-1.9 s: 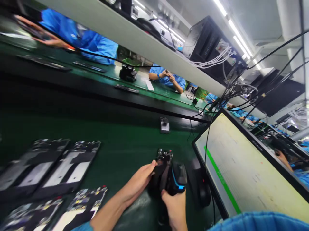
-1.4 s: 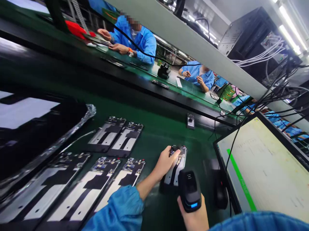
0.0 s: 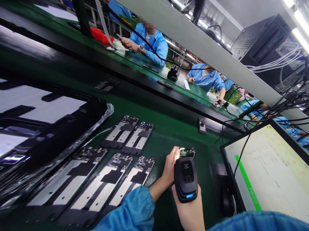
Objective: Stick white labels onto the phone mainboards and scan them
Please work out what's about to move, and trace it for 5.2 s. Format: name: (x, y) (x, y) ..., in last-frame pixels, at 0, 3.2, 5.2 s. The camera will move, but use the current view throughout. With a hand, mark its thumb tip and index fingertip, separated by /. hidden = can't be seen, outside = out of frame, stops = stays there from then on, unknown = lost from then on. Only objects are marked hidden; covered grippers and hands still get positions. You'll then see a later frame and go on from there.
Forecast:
black handheld barcode scanner: (186, 179) (200, 179) hidden
phone with exposed mainboard: (184, 155) (182, 178) hidden
left hand: (178, 149)/(179, 158) (187, 165)/(185, 151) outside
right hand: (176, 184)/(176, 181) (192, 183)/(190, 176) unknown

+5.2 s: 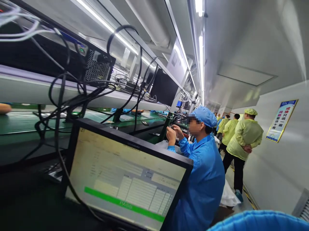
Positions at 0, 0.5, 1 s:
left hand: (177, 128)/(174, 128) (181, 130)/(179, 129) outside

